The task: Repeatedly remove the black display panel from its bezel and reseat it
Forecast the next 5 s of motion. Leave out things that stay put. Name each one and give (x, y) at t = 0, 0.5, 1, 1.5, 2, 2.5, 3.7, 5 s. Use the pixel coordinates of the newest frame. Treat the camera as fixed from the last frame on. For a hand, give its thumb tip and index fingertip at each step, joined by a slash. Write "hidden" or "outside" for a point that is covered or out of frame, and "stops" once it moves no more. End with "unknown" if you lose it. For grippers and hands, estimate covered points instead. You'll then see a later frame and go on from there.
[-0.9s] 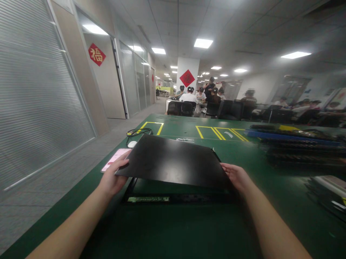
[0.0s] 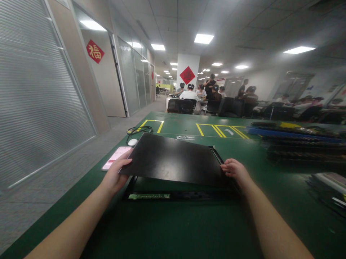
left hand: (133, 159)/(137, 150) (133, 159)/(137, 151) (136, 161)/(139, 150) (139, 163)/(141, 152) (141, 163)/(143, 152) (142, 162)/(144, 153) (142, 159)/(145, 153) (144, 161)/(147, 154)

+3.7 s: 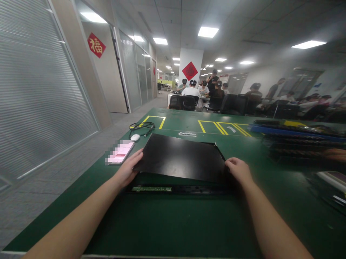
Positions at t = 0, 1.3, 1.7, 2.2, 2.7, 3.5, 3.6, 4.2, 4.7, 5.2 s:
left hand: (146, 153)/(148, 148) (148, 156)/(150, 149) (148, 156)/(151, 149) (149, 158)/(151, 149) (149, 158)/(149, 150) (148, 157)/(148, 150) (147, 157)/(148, 150) (143, 153)/(147, 148) (142, 159)/(145, 155) (147, 164)/(146, 160)

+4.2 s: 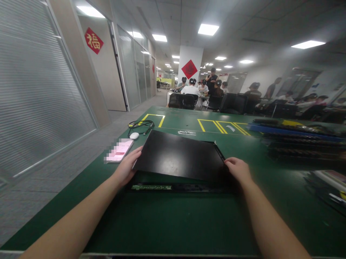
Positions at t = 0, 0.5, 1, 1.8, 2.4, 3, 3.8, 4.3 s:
black display panel: (181, 155) (181, 158) (181, 160) stops
left hand: (143, 152)/(147, 147) (141, 157)/(144, 154) (146, 162)/(145, 159) (146, 165)/(145, 161) (146, 165)/(146, 162) (146, 165)/(145, 163) (144, 181)/(149, 172) (143, 184)/(151, 171)

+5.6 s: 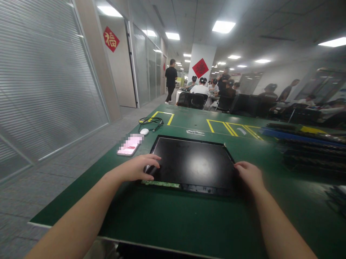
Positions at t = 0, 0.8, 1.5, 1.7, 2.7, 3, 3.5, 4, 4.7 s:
left hand: (152, 179)/(159, 171) (150, 179)/(160, 169) (150, 177)/(157, 171) (150, 176)/(156, 172) (150, 158)/(153, 157) (148, 160)/(153, 162) (146, 162)/(154, 161) (148, 159)/(155, 152) (150, 152)/(152, 143)

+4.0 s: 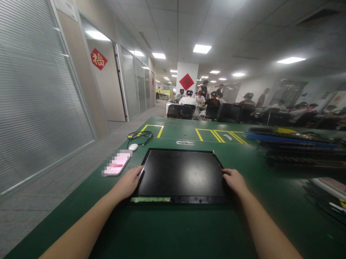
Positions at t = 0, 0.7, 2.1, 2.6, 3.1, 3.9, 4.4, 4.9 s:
black display panel: (181, 173) (181, 168) (182, 169) (182, 164) (182, 162) (191, 163) (222, 155) (242, 157)
left hand: (138, 176)/(145, 167) (139, 168)/(141, 159) (147, 169)/(147, 165) (147, 167)/(149, 157) (145, 166)/(147, 156) (142, 163)/(147, 162) (149, 179)/(152, 174) (149, 181)/(152, 176)

